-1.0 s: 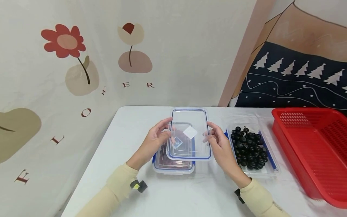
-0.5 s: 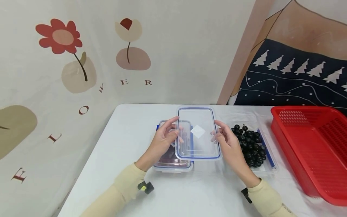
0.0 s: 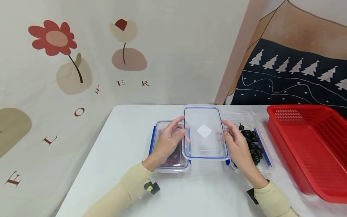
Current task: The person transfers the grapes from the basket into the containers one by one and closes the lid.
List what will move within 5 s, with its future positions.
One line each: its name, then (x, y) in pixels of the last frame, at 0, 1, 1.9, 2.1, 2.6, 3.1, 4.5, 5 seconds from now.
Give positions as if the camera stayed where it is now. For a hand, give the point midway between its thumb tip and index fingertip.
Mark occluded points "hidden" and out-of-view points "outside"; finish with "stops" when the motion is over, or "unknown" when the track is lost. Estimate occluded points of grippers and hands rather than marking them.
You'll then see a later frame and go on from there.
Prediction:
clear plastic lid with blue rim: (205, 133) (223, 136) (237, 136) (241, 137) (247, 139) (253, 134) (252, 141) (247, 143)
left hand: (181, 124) (197, 126) (211, 127) (214, 128) (221, 128) (229, 134) (229, 133) (227, 139)
right hand: (219, 126) (237, 128) (253, 127) (257, 129) (264, 133) (269, 136) (270, 137) (261, 139)

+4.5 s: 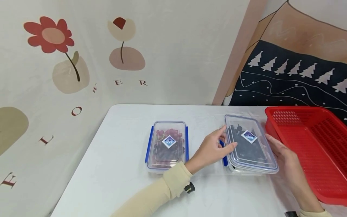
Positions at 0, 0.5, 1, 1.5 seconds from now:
left hand: (227, 134) (225, 140) stops
right hand: (268, 138) (259, 141) (257, 140) (256, 141)

